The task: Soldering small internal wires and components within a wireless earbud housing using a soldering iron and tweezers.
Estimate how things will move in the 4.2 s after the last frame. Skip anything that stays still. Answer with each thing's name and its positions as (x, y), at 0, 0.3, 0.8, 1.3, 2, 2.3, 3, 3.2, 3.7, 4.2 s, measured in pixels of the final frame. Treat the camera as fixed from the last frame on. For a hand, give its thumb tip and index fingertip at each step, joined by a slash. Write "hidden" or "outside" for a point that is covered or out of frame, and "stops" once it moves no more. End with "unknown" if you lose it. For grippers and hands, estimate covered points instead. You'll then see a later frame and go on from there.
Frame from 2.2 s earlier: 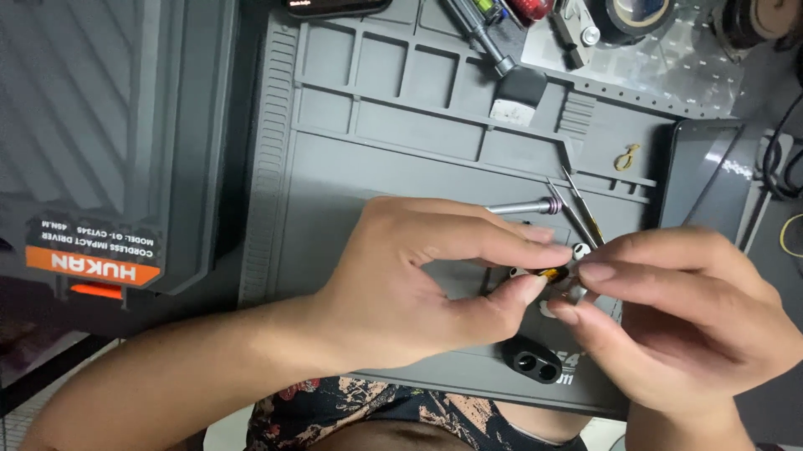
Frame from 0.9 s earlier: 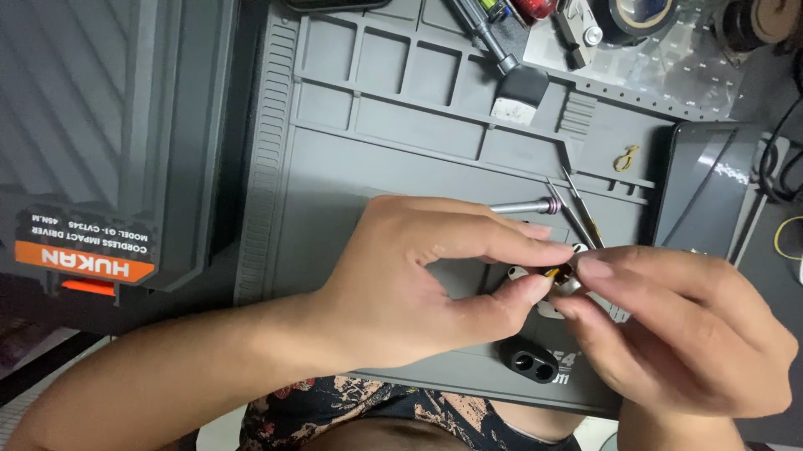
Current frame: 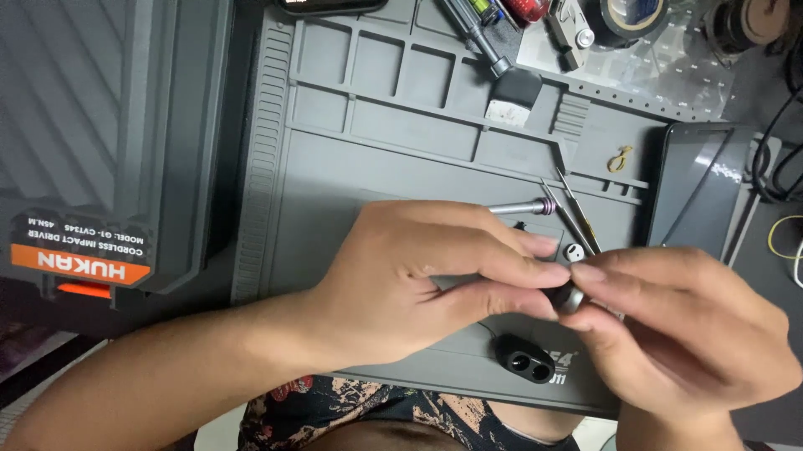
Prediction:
black earbud with silver cap: (563, 296) (568, 291) (561, 282) (576, 277) (569, 286) (569, 296) (567, 309) (567, 306) (564, 302) (566, 276)
left hand: (536, 301)/(555, 278) (529, 276)/(555, 278) (540, 274)/(516, 289) (549, 288)/(574, 249) (544, 281)/(572, 255) (549, 292)/(580, 276) (548, 312)/(551, 289) (548, 316)/(553, 292) (546, 307)/(566, 283) (543, 284)/(561, 264)
right hand: (569, 305)/(594, 270) (574, 298)/(594, 263) (561, 289)/(570, 257) (586, 288)/(587, 251) (580, 310)/(599, 271) (579, 315)/(601, 276) (556, 309)/(586, 276) (557, 308)/(577, 275) (574, 313)/(579, 274) (584, 294)/(586, 259)

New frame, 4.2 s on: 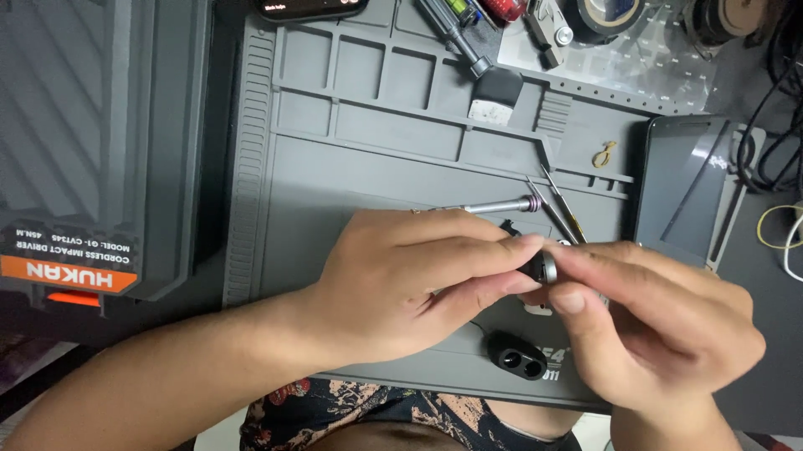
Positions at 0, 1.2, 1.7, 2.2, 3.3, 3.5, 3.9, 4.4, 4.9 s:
black earbud with silver cap: (541, 267) (539, 259) (547, 262) (552, 265) (538, 263) (533, 267) (529, 257) (521, 266) (519, 264)
left hand: (518, 275)/(533, 254) (521, 273)/(529, 254) (517, 268)/(533, 240) (516, 273)/(534, 237) (516, 266)/(535, 239) (513, 263)/(537, 237) (507, 250)/(535, 232) (511, 254)/(540, 237) (509, 254)/(531, 234)
right hand: (560, 284)/(562, 249) (559, 266)/(563, 226) (547, 279)/(569, 234) (557, 285)/(583, 240) (543, 290)/(571, 247) (536, 291)/(574, 258) (551, 303)/(564, 274) (545, 287)/(549, 259) (532, 278)/(551, 273)

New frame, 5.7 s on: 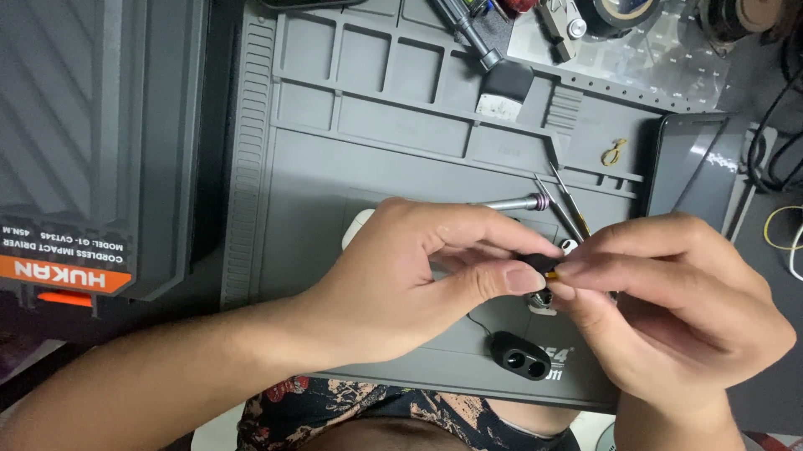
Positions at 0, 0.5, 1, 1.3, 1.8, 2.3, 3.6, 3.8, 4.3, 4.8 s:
black earbud with silver cap: (541, 278) (540, 286) (542, 300) (545, 291) (551, 275) (542, 266) (538, 272) (537, 273) (555, 268) (561, 269)
left hand: (534, 276)/(558, 251) (534, 282)/(547, 269) (542, 296)/(553, 287) (538, 289)/(568, 267) (531, 271)/(570, 254) (533, 277)/(568, 239) (516, 266)/(548, 253) (519, 272)/(540, 256) (519, 266)/(548, 250) (523, 284)/(552, 252)
right hand: (554, 271)/(578, 265) (547, 282)/(570, 262) (562, 295)/(563, 278) (586, 294)/(578, 263) (549, 287)/(594, 280) (552, 273)/(577, 273) (543, 275)/(585, 293) (547, 283)/(582, 289) (563, 283)/(610, 278) (569, 281)/(630, 275)

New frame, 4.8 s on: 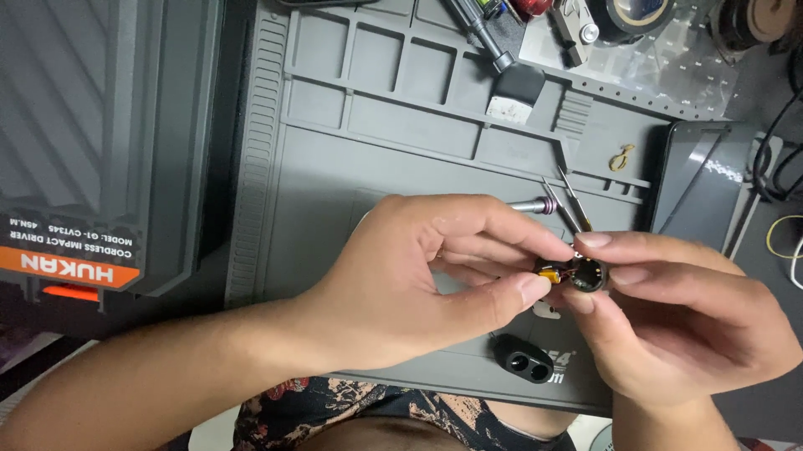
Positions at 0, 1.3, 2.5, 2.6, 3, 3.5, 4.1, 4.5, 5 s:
black earbud with silver cap: (570, 273) (567, 271) (557, 292) (555, 292) (549, 300) (549, 290) (552, 272) (555, 277) (567, 308)
left hand: (535, 288)/(564, 257) (536, 282)/(567, 246) (533, 299)/(561, 268) (537, 301)/(561, 269) (539, 313)/(554, 280) (540, 312)/(551, 270) (534, 269)/(544, 260) (517, 260)/(547, 265) (550, 327)/(570, 280)
right hand: (576, 286)/(637, 280) (579, 288)/(620, 256) (564, 298)/(592, 285) (564, 298)/(591, 283) (556, 312)/(583, 280) (552, 307)/(577, 277) (556, 288)/(577, 257) (558, 288)/(576, 261) (575, 324)/(603, 294)

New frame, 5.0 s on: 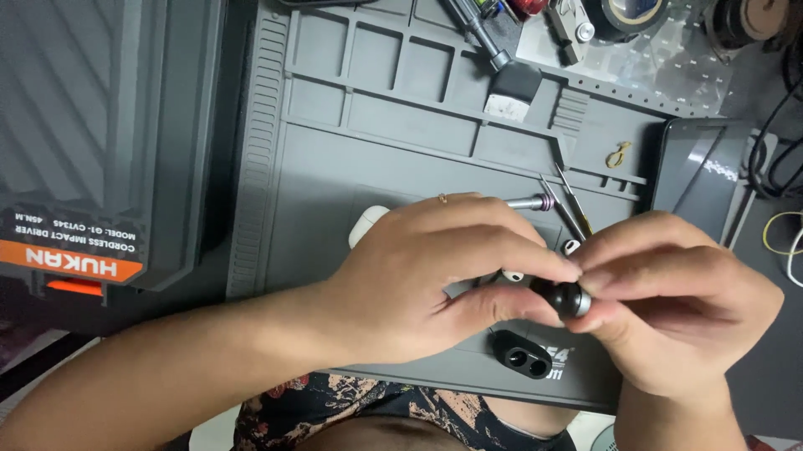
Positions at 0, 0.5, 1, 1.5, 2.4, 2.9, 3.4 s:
black earbud with silver cap: (566, 298) (550, 321) (546, 338) (536, 331) (524, 289) (553, 296) (555, 275)
left hand: (549, 316)/(568, 270) (541, 324)/(514, 295) (498, 288)/(489, 319) (515, 294)/(485, 307) (517, 271)/(472, 277) (520, 283)/(499, 292) (511, 256)/(502, 311)
right hand: (573, 315)/(601, 285) (553, 344)/(547, 299) (562, 345)/(520, 266) (538, 333)/(495, 276) (526, 292)/(540, 264) (551, 309)/(541, 282) (566, 289)/(539, 259)

